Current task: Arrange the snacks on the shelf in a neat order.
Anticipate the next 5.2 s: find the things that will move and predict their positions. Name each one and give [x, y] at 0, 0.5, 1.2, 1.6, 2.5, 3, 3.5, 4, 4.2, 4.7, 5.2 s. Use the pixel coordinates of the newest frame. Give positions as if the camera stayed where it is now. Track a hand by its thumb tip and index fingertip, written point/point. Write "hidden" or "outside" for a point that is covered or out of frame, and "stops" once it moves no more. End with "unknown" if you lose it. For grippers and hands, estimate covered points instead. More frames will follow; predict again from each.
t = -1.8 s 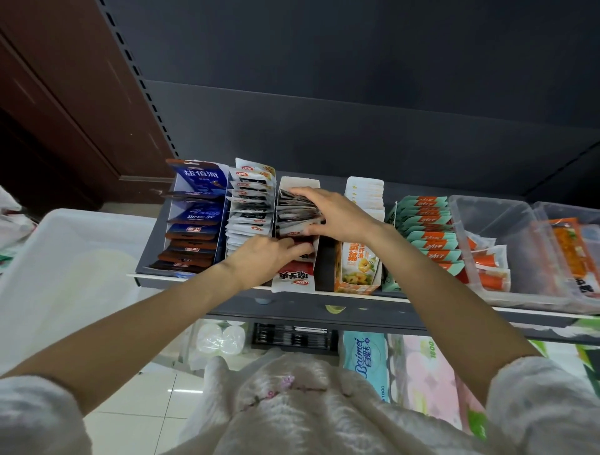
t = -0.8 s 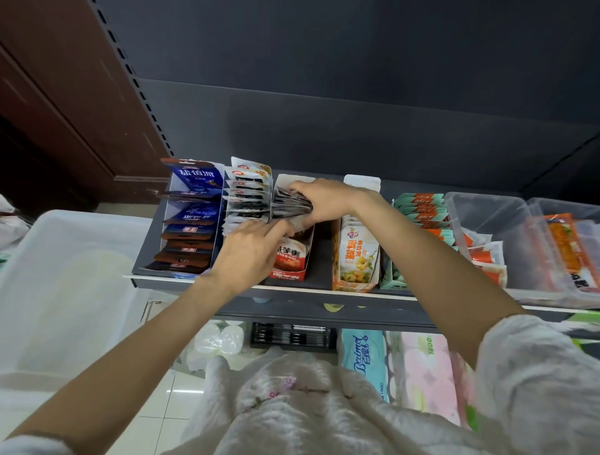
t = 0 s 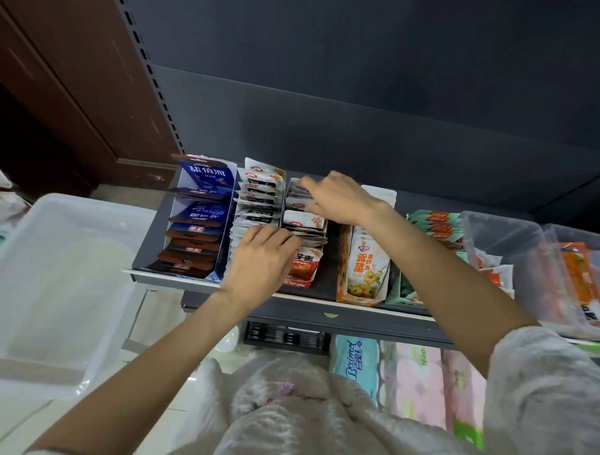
box of red-and-white konjac snack packets: [304, 231] [305, 233] [303, 231] [302, 231] [303, 231] [322, 236] stops
left hand: [292, 247]/[293, 245] [287, 247]/[299, 221] [303, 269]/[302, 240] [289, 260]/[294, 250] [293, 248]/[290, 222] [321, 232]/[295, 205] [321, 213]/[309, 189] [323, 203]/[305, 175] [319, 198]/[305, 170] [327, 209]/[306, 181] [313, 212]/[300, 192]
right hand: [303, 197]/[299, 175] [303, 192]/[313, 201] [310, 254]/[310, 222] [302, 239]/[302, 218] [318, 256]/[335, 224] [322, 255]/[350, 217] [320, 235]/[345, 199] [334, 222]/[351, 180] [339, 203]/[343, 169] [333, 191]/[320, 179] [331, 220]/[350, 199]

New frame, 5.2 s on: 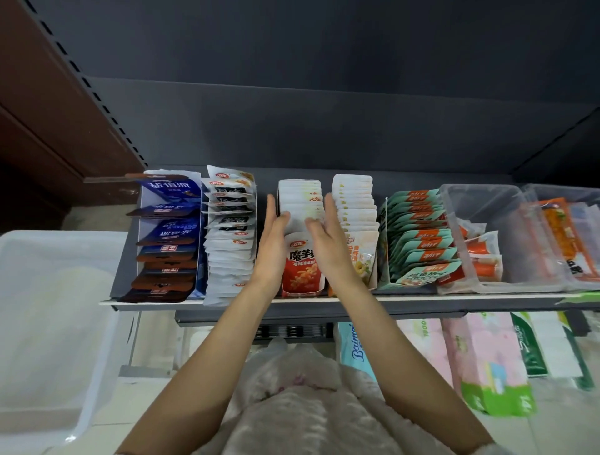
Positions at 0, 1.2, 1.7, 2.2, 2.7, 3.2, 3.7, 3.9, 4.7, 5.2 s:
left hand: [287, 212]/[272, 192] [301, 246]/[297, 209] [307, 244]/[286, 199] [199, 228]/[186, 201] [216, 229]/[217, 208] [220, 204]/[218, 205] [219, 274]/[221, 241] [216, 254]/[222, 245] [215, 229]/[212, 224] [220, 267]/[228, 255]
right hand: [308, 218]/[325, 191] [318, 238]/[328, 196] [319, 238]/[319, 192] [227, 217]/[226, 146] [251, 188]/[231, 171] [232, 198]/[233, 173] [226, 200]/[227, 170] [227, 199]/[228, 170] [224, 217]/[223, 161] [228, 216]/[223, 163]

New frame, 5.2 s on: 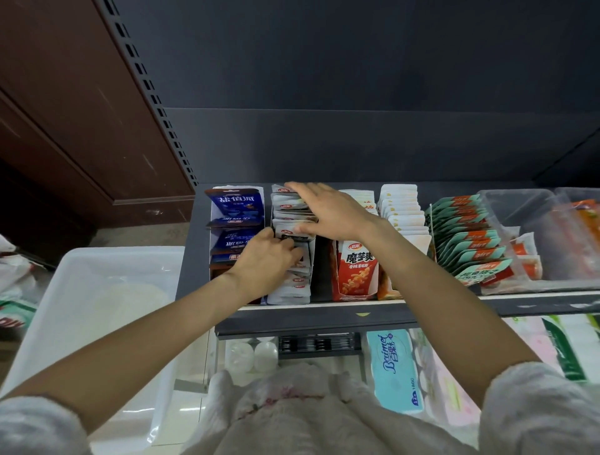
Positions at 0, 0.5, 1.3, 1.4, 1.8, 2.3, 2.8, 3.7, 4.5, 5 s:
left hand: [281, 273]/[288, 261] [278, 241]/[280, 237] [288, 272]/[297, 270] [270, 266]/[279, 266] [274, 258]/[278, 248] [309, 261]/[289, 228] [310, 242]/[288, 216] [289, 245]/[269, 215] [288, 240]/[266, 211] [293, 244]/[273, 218]
right hand: [292, 225]/[287, 176] [288, 231]/[291, 184] [291, 240]/[288, 182] [289, 238]/[287, 181] [291, 239]/[287, 186] [293, 200]/[284, 185] [288, 199]/[297, 206] [302, 206]/[318, 194] [299, 245]/[317, 216] [294, 252]/[304, 215]

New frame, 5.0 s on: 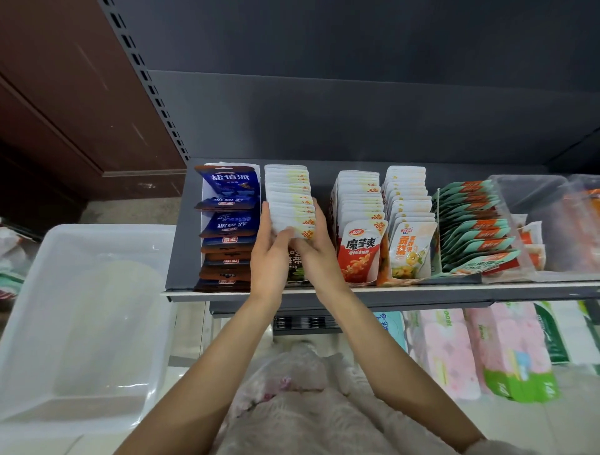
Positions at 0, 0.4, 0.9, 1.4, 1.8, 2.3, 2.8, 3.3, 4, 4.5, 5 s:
box of black-and-white kelp snack packets: [290, 223] [300, 227] [300, 227] [301, 226] [300, 225] [301, 224] [300, 223] [299, 226] [308, 225] stops
left hand: [291, 229]/[269, 200] [284, 242]/[266, 214] [299, 244]/[275, 210] [290, 270]/[292, 250] [286, 280]/[290, 280] [286, 263]/[286, 258] [296, 232]/[280, 206] [295, 194]/[273, 171] [295, 185]/[278, 157] [210, 240]/[201, 222] [214, 247]/[221, 228]
right hand: [291, 237]/[303, 197] [314, 252]/[337, 207] [320, 245]/[326, 215] [329, 258]/[319, 246] [328, 272]/[315, 255] [320, 229]/[325, 234] [301, 268]/[313, 219] [311, 174]/[329, 153] [302, 172]/[306, 140] [226, 206]/[218, 156] [238, 189]/[235, 182]

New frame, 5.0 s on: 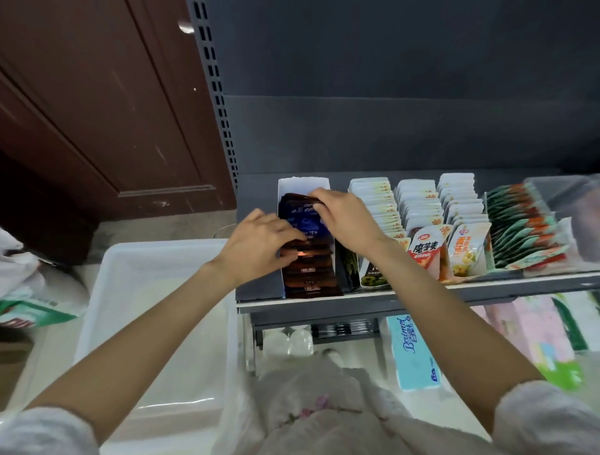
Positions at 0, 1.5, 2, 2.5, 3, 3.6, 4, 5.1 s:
left hand: [293, 257]/[299, 238] [284, 258]/[293, 247] [302, 260]/[301, 232] [286, 250]/[297, 236] [310, 232]/[300, 216] [290, 249]/[292, 240] [286, 225]/[288, 204] [291, 225]/[266, 193]
right hand: [317, 201]/[309, 195] [313, 192]/[312, 184] [312, 189]/[306, 179] [311, 195]/[301, 176] [315, 211]/[305, 179] [312, 204]/[301, 173] [316, 185]/[303, 165] [314, 226]/[321, 180]

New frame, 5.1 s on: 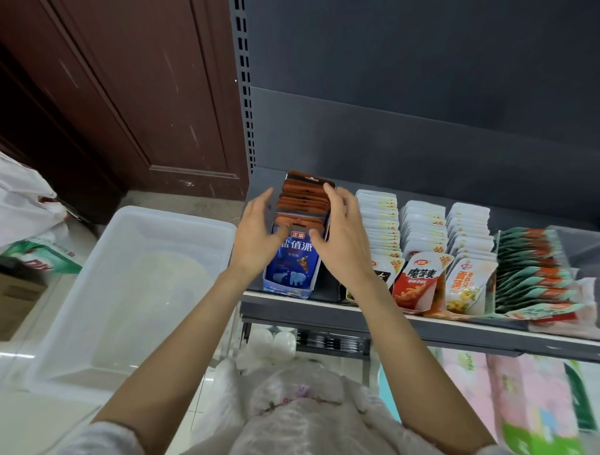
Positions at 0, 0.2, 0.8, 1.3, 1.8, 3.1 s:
left hand: [289, 222]/[271, 186] [302, 235]/[284, 191] [301, 238]/[280, 186] [286, 197]/[266, 173] [300, 200]/[273, 168] [299, 249]/[295, 208]
right hand: [310, 227]/[326, 183] [326, 203]/[333, 166] [304, 186]/[293, 183] [320, 199]/[332, 167] [302, 232]/[328, 195] [314, 257]/[343, 218]

